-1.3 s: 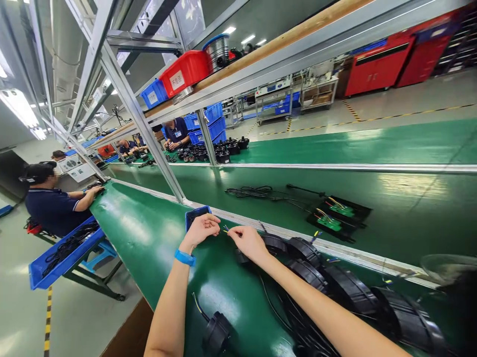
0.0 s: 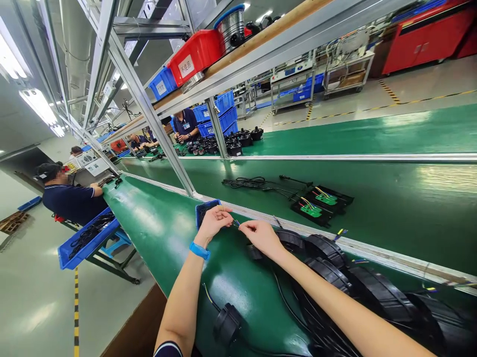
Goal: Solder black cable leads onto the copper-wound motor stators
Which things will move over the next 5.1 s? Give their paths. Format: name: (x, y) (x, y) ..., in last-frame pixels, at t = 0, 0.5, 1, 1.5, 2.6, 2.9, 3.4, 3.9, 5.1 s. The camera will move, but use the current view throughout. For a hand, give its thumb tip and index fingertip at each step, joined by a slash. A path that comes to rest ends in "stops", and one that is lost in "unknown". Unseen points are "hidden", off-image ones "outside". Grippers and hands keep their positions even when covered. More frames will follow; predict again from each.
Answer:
left hand: (236, 220)/(232, 212) (235, 219)/(231, 212) (234, 221)/(232, 213) (236, 221)/(232, 217) (239, 223)/(234, 226) (219, 210)/(215, 210) (235, 213)/(231, 210) (236, 213)/(231, 210) (241, 227)/(239, 224)

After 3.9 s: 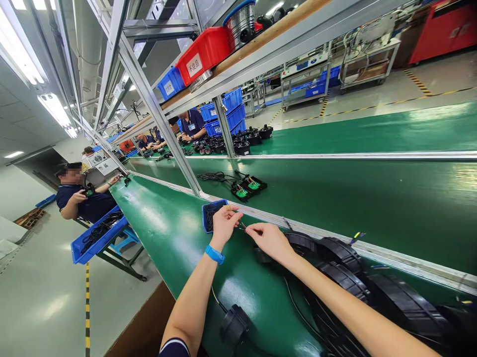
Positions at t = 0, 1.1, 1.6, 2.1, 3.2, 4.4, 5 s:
black round motor cap with cable: (264, 255) hidden (269, 252) (267, 254) (292, 240) (300, 250) (300, 250)
black round motor cap with cable: (234, 326) (234, 326) (234, 326) (234, 326) hidden (242, 319) (265, 264)
left hand: (244, 213)/(239, 210) (249, 227)/(247, 224) (250, 232)/(244, 226) (256, 237)/(257, 228) (228, 213)/(225, 211) (222, 215)/(227, 213) (221, 213)/(224, 211)

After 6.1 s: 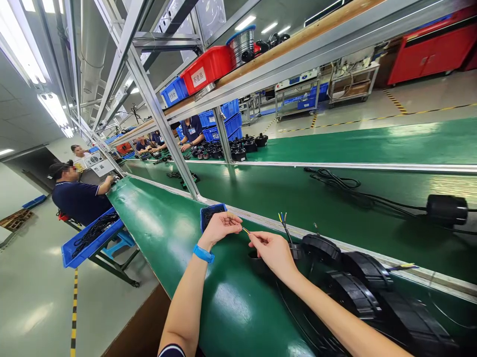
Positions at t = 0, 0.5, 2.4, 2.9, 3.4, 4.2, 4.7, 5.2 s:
left hand: (245, 229)/(241, 223) (246, 231)/(242, 222) (249, 229)/(246, 220) (250, 232)/(247, 223) (249, 225)/(246, 225) (247, 219)/(244, 215) (251, 222)/(248, 218) (253, 232)/(250, 229)

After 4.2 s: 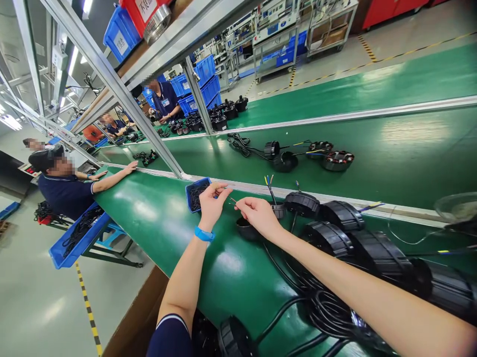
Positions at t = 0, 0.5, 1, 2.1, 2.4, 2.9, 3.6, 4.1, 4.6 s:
black round motor cap with cable: (248, 229) (249, 228) (249, 227) (253, 224) (232, 245) (232, 245) hidden hidden hidden
black round motor cap with cable: (236, 338) (236, 338) (236, 338) (236, 338) (236, 338) (218, 273) (237, 233) (240, 228) (241, 228)
left hand: (231, 189)/(227, 186) (235, 191)/(232, 187) (237, 201)/(235, 199) (213, 195)/(212, 194) (212, 197)/(212, 195) (211, 197)/(214, 194) (206, 195)/(210, 195) (206, 192)/(211, 191) (214, 191)/(217, 189)
right hand: (237, 203)/(236, 212) (238, 203)/(236, 212) (238, 205)/(233, 206) (237, 211)/(242, 197) (201, 301)/(187, 268) (213, 268)/(213, 275) (222, 211)/(224, 211) (224, 201)/(227, 208) (224, 200)/(228, 202)

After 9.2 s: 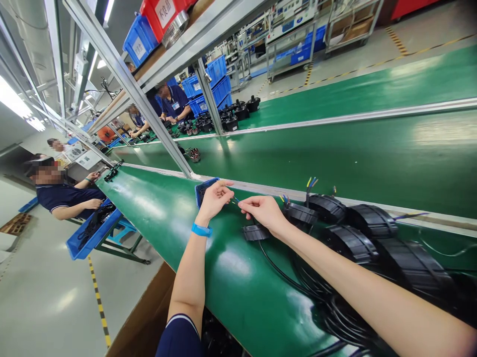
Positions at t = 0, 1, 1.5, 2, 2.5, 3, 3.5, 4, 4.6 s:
left hand: (235, 193)/(234, 185) (237, 190)/(240, 189) (237, 188)/(233, 196) (213, 185)/(214, 185) (214, 193)/(216, 195) (225, 197)/(220, 198) (238, 194)/(233, 193) (238, 195)/(233, 195) (242, 202)/(236, 196)
right hand: (235, 203)/(240, 209) (235, 204)/(239, 210) (236, 204)/(239, 209) (237, 205)/(239, 210) (236, 205)/(239, 210) (235, 205)/(239, 208) (235, 204)/(239, 209) (234, 203)/(239, 208) (239, 216)/(239, 202)

